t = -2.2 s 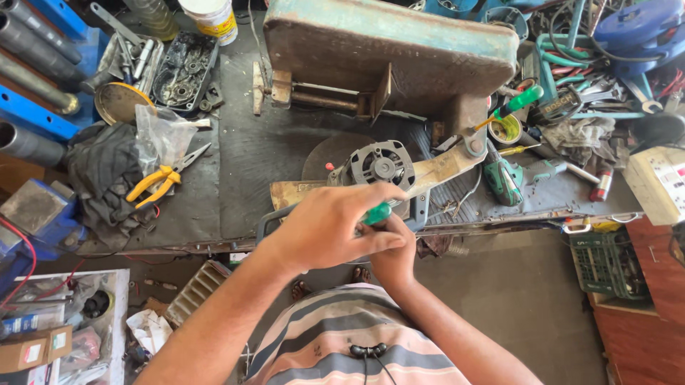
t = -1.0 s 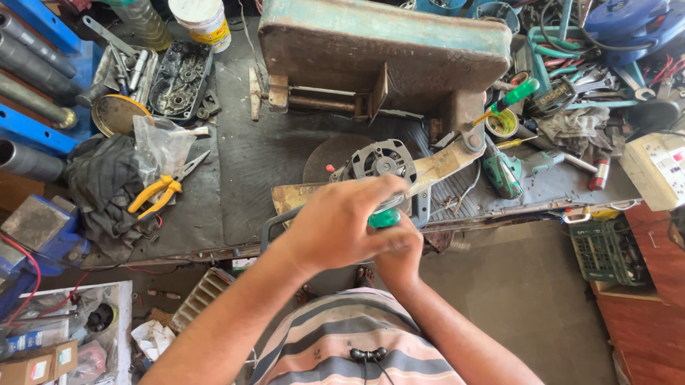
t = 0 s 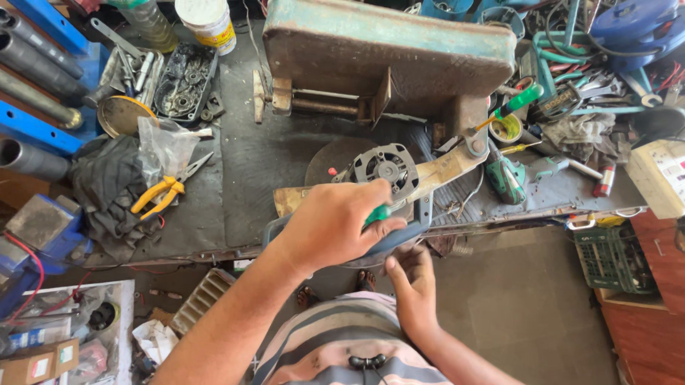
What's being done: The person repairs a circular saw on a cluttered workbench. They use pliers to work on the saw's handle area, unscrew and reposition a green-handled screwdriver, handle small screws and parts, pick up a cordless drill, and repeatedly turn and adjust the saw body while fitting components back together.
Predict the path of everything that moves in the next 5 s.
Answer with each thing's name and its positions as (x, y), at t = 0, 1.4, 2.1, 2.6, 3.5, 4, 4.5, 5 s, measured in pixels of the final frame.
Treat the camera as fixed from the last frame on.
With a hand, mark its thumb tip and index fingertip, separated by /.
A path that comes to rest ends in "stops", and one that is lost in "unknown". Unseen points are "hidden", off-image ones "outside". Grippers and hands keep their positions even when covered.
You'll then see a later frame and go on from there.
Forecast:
small green-handled screwdriver: (377, 215) (385, 227) (384, 223) hidden hidden hidden (377, 207) (391, 225)
left hand: (399, 222)/(379, 207) (410, 229)/(373, 222) (388, 243)/(350, 227) (392, 234)/(369, 207) (392, 236)/(377, 212) (391, 222)/(364, 214) (215, 189)/(214, 187) (208, 196)/(210, 171)
right hand: (389, 257)/(394, 243) (375, 252)/(395, 239) (373, 237)/(370, 228) (372, 222)/(370, 216) (368, 222)/(373, 218) (369, 223)/(371, 218) (366, 223)/(368, 214) (373, 230)/(373, 220)

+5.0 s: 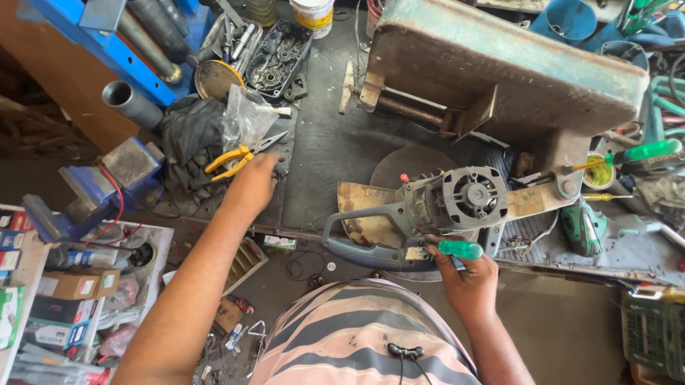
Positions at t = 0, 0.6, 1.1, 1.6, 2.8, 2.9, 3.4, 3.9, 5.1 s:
small green-handled screwdriver: (454, 248) (456, 248) (458, 247) (458, 241) (466, 247) (467, 247) (470, 253) (473, 252) (445, 243)
left hand: (277, 174)/(285, 151) (442, 272)/(499, 258) (472, 261)/(476, 236) (467, 251)/(474, 229) (462, 239)/(475, 211) (465, 251)/(482, 220) (471, 260)/(488, 230) (471, 259)/(494, 227) (456, 248)/(467, 220)
right hand: (433, 249)/(436, 239) (447, 263)/(451, 266) (438, 258)/(441, 250) (430, 258)/(435, 252) (446, 267)/(421, 247) (443, 264)/(420, 244) (438, 264)/(417, 245) (434, 260)/(414, 242) (433, 260)/(412, 245)

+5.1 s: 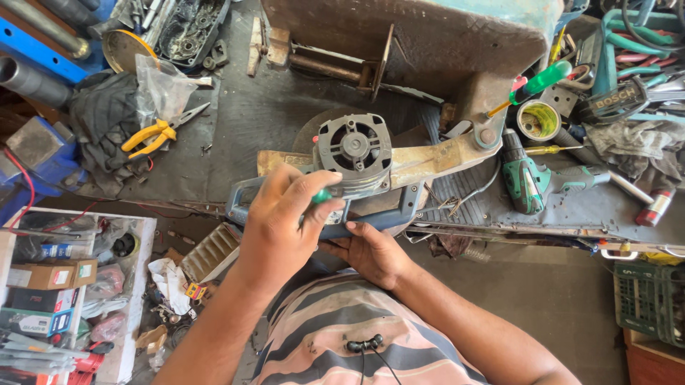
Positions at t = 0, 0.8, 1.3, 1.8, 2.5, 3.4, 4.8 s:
small green-handled screwdriver: (320, 198) (330, 201) (326, 200) (325, 196) (331, 205) (317, 197) (266, 132)
green cordless drill: (532, 181) (532, 181) (532, 181) (532, 181) (532, 181) (532, 181) (479, 276)
left hand: (338, 203)/(338, 170) (340, 214)/(344, 183) (348, 207)/(345, 162) (340, 203)/(334, 158) (346, 218)/(343, 176) (348, 209)/(356, 175) (357, 287)/(385, 219)
right hand: (351, 224)/(333, 211) (351, 224)/(336, 212) (352, 224)/(336, 214) (352, 224)/(336, 212) (352, 224)/(335, 214) (352, 231)/(334, 219) (484, 280)/(478, 234)

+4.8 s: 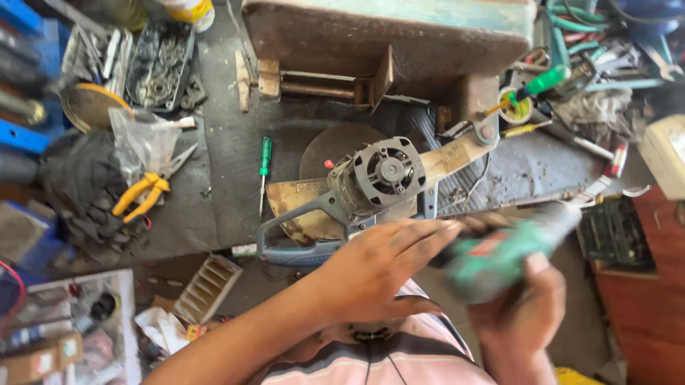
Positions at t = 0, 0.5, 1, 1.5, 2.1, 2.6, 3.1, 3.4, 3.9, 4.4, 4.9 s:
green cordless drill: (503, 257) (288, 275) (338, 251) (356, 250) (382, 222) (398, 235) (399, 234) (409, 245) (416, 238) (411, 232) (398, 241)
left hand: (424, 300)/(441, 234) (263, 306)/(269, 255) (300, 274)/(288, 244) (313, 281)/(296, 253) (354, 254)/(364, 205) (361, 261)/(380, 216) (354, 264)/(378, 218) (369, 266)/(386, 219) (369, 267)/(394, 220) (368, 260)/(390, 216) (357, 267)/(382, 215)
right hand: (534, 267)/(508, 225) (393, 265)/(383, 249) (362, 239)/(351, 233) (362, 238)/(347, 233) (361, 237)/(345, 237) (360, 237)/(346, 237) (361, 237)/(345, 234) (361, 237)/(344, 234) (362, 237)/(343, 230) (360, 238)/(344, 233) (360, 239)/(347, 234)

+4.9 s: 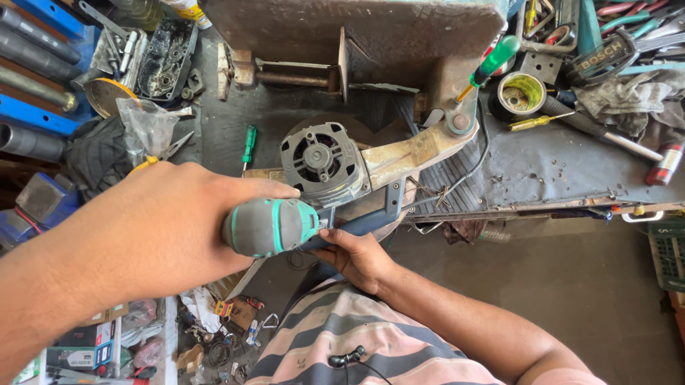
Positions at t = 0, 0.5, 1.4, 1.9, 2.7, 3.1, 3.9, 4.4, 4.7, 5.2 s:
green cordless drill: (272, 227) (275, 227) (269, 226) (267, 230) (283, 211) (276, 207) (280, 205) (279, 207) (269, 199) (104, 199)
left hand: (253, 251)/(298, 203) (259, 253)/(299, 200) (249, 256)/(290, 198) (248, 249)/(293, 199) (252, 239)/(276, 217) (252, 241)/(274, 212) (248, 238)/(269, 208) (245, 233)/(269, 209) (244, 239)/(266, 208) (133, 232)/(117, 164)
right hand: (327, 231)/(318, 225) (328, 232)/(316, 226) (328, 257)/(320, 227) (326, 259)/(319, 251) (320, 239)/(326, 227) (319, 227)/(331, 221) (320, 229)/(333, 220) (319, 228)/(334, 217) (329, 241)/(341, 231) (370, 269)/(352, 260)

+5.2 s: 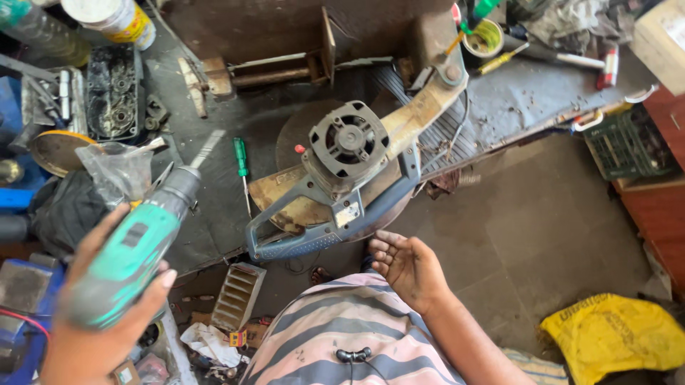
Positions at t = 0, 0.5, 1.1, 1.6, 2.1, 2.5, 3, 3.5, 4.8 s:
green cordless drill: (134, 248) (228, 175) (223, 186) stops
long thin metal screw: hidden hidden hidden hidden (333, 205) (374, 236) (396, 229) (398, 231) (380, 225)
left hand: (175, 273)/(134, 208) (212, 209)/(214, 163) (343, 219)/(326, 196) (354, 202)/(346, 198) (337, 207)/(331, 203) (367, 244)/(364, 239) (390, 245)/(385, 235) (393, 244)/(387, 233) (368, 242)/(365, 233)
right hand: (400, 236)/(379, 234) (416, 184)/(382, 225) (417, 190)/(391, 237) (414, 187)/(377, 231) (409, 188)/(381, 233) (426, 225)/(391, 210) (414, 228)/(377, 204) (413, 228)/(385, 205) (389, 228)/(388, 216)

